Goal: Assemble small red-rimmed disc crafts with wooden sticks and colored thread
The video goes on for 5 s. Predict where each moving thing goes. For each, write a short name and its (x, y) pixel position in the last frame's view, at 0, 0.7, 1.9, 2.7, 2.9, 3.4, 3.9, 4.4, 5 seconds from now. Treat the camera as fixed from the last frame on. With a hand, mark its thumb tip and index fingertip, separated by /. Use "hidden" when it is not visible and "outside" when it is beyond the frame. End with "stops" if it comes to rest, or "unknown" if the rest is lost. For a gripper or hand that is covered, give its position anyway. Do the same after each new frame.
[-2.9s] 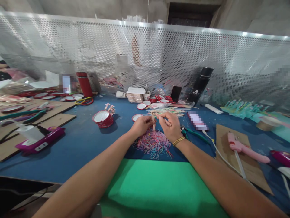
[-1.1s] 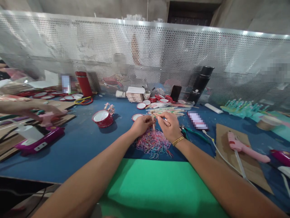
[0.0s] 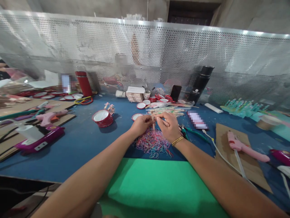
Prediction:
left hand: (157, 122)/(153, 125) (157, 121)/(154, 124) (157, 122)/(153, 125) (158, 122)/(155, 123) (157, 120)/(154, 121) (156, 116)/(153, 118) (154, 117)/(154, 121) (156, 121)/(153, 125) (158, 123)/(152, 126)

